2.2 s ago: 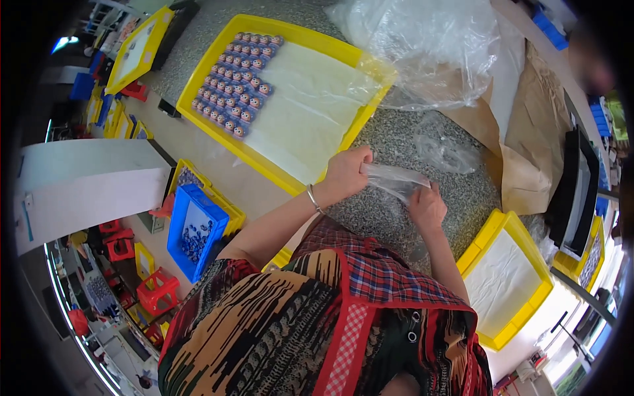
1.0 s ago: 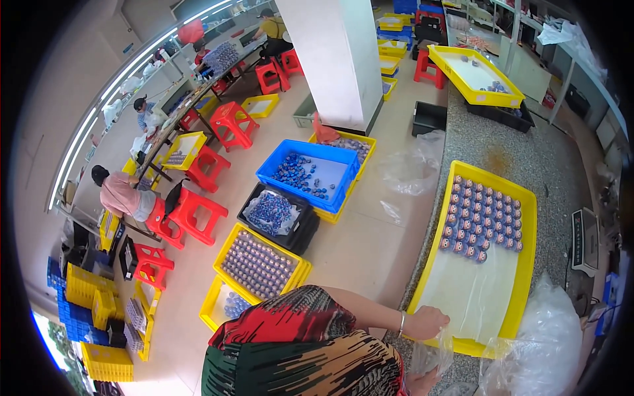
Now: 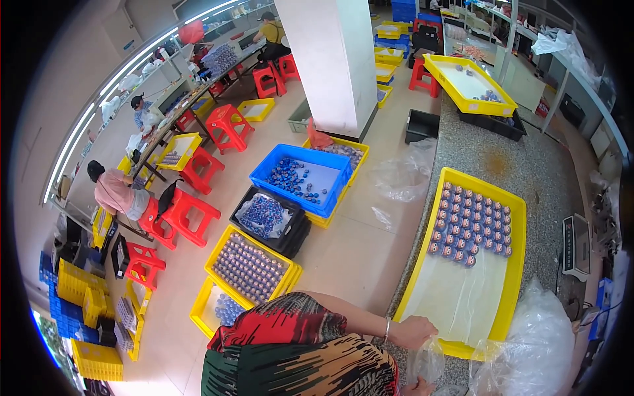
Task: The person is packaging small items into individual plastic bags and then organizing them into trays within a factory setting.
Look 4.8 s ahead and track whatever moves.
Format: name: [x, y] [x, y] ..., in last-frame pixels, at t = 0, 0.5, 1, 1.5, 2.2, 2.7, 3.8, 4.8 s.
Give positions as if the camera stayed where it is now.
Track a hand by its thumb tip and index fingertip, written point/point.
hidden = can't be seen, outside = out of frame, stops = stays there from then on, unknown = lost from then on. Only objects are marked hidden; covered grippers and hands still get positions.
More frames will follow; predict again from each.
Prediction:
small clear plastic bag: [426, 362] [423, 359] [420, 380] [444, 361] [433, 375] [445, 376] [434, 366] [438, 377]
pair of purple doll figurines: [465, 258] [465, 258] [465, 258] [465, 258] [492, 246] [500, 266] [436, 370] [437, 373]
left hand: [426, 338]/[432, 335] [422, 331]/[431, 329] [419, 351]/[440, 352] [465, 353]/[472, 358] [482, 253]/[496, 244] [491, 277]/[503, 270] [426, 341]/[438, 344] [434, 373]/[446, 377]

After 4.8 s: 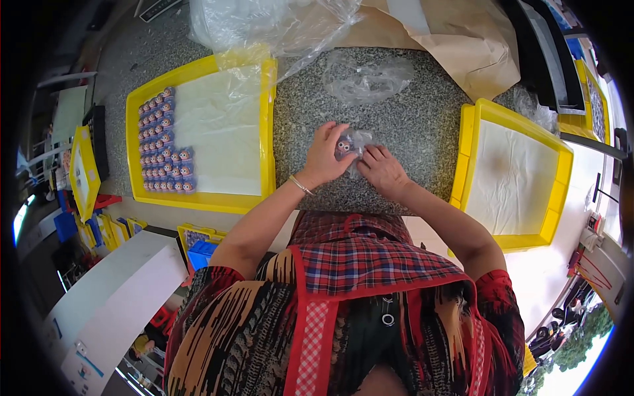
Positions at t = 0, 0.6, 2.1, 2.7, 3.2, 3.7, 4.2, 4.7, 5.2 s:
small clear plastic bag: [355, 145] [479, 140] [485, 129] stops
pair of purple doll figurines: [350, 147] [476, 139] [485, 129] stops
small clear plastic bag: hidden hidden hidden [343, 88] [348, 123] [333, 125] [308, 150] [327, 173] [336, 160]
left hand: [348, 156]/[350, 135] [463, 137]/[480, 123] [292, 32]/[284, 21] [329, 93]/[328, 81] [309, 137]/[305, 123] [309, 119]/[312, 105] [278, 153]/[278, 126] [293, 168]/[300, 134] [305, 171]/[309, 164]
right hand: [370, 175]/[361, 164] [495, 145]/[487, 133] [457, 143]/[458, 128] [382, 109]/[375, 94] [370, 122]/[370, 105] [366, 141]/[363, 129] [413, 117]/[391, 103] [361, 161]/[340, 153] [378, 170]/[371, 164]

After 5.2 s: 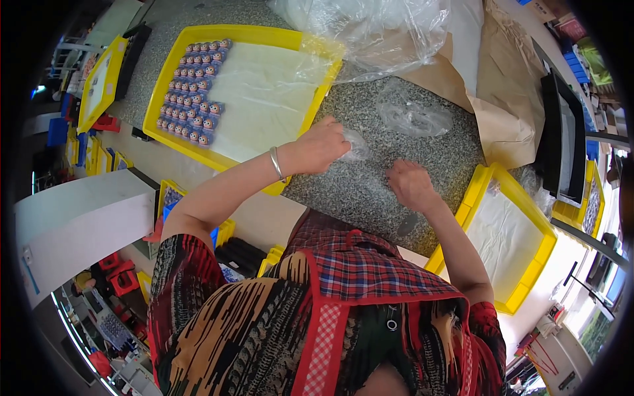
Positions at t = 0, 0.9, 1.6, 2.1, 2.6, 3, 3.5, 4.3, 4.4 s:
small clear plastic bag: [365, 158] [356, 157] [325, 181] [368, 161] [357, 171] [357, 165] [360, 150] [374, 161] [374, 158]
pair of purple doll figurines: [210, 108] [210, 108] [210, 108] [219, 112] [366, 165] [358, 159] [350, 161] hidden hidden
left hand: [332, 157]/[339, 152] [325, 185]/[327, 182] [208, 124]/[197, 111] [228, 118]/[225, 99] [379, 177]/[376, 160] [365, 176]/[365, 157] [351, 159]/[352, 146] [361, 169]/[361, 164] [366, 170]/[367, 160]
right hand: [396, 183]/[392, 176] [356, 169]/[345, 157] [358, 195]/[357, 174] [391, 180]/[391, 153] [373, 190]/[381, 160] [383, 204]/[398, 179] [362, 177]/[362, 159] [372, 187]/[368, 172] [372, 189]/[369, 174]

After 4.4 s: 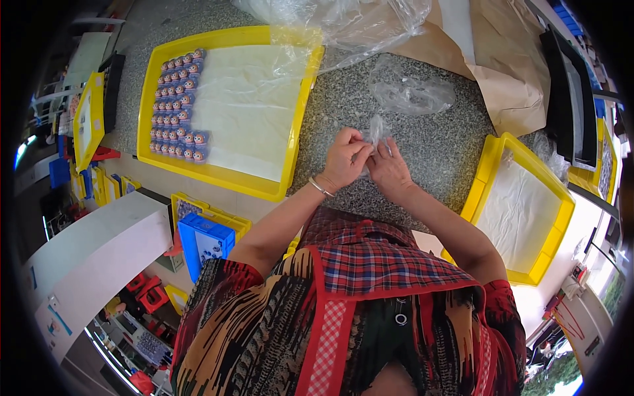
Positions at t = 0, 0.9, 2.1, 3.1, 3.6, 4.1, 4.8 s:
small clear plastic bag: [373, 138] [367, 151] [500, 156] [509, 172] stops
pair of purple doll figurines: hidden [359, 151] [497, 156] [509, 172] stops
small clear plastic bag: hidden hidden hidden [411, 94] [391, 127] [408, 153] [398, 168]
left hand: [367, 151]/[366, 141] [357, 150]/[358, 138] [519, 151]/[522, 148] [398, 107]/[396, 93] [368, 128]/[358, 109] [394, 160]/[397, 149] [377, 179]/[378, 169]
right hand: [377, 170]/[371, 154] [378, 173]/[371, 159] [508, 174]/[513, 172] [432, 105]/[431, 85] [427, 122]/[429, 107] [432, 134]/[425, 116] [421, 169]/[420, 163]

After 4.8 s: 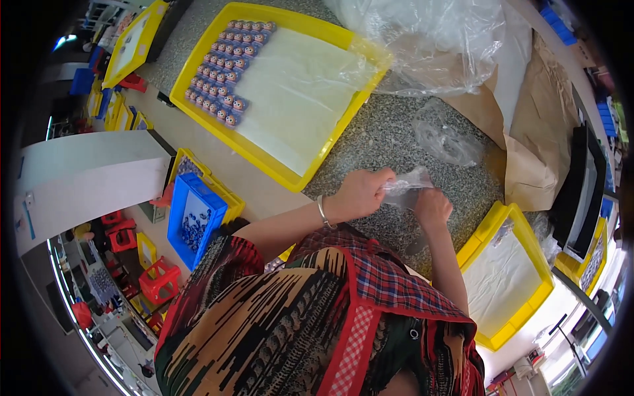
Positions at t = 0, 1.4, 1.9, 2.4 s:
small clear plastic bag: [406, 187] [396, 171] [397, 174] [415, 170]
pair of purple doll figurines: [234, 103] [414, 174] [402, 164] [409, 171]
left hand: [385, 187]/[389, 178] [423, 191]/[427, 173] [372, 201]/[379, 184] [396, 178]/[408, 167]
right hand: [425, 197]/[427, 192] [420, 196]/[431, 170] [419, 220]/[434, 200] [399, 196]/[401, 179]

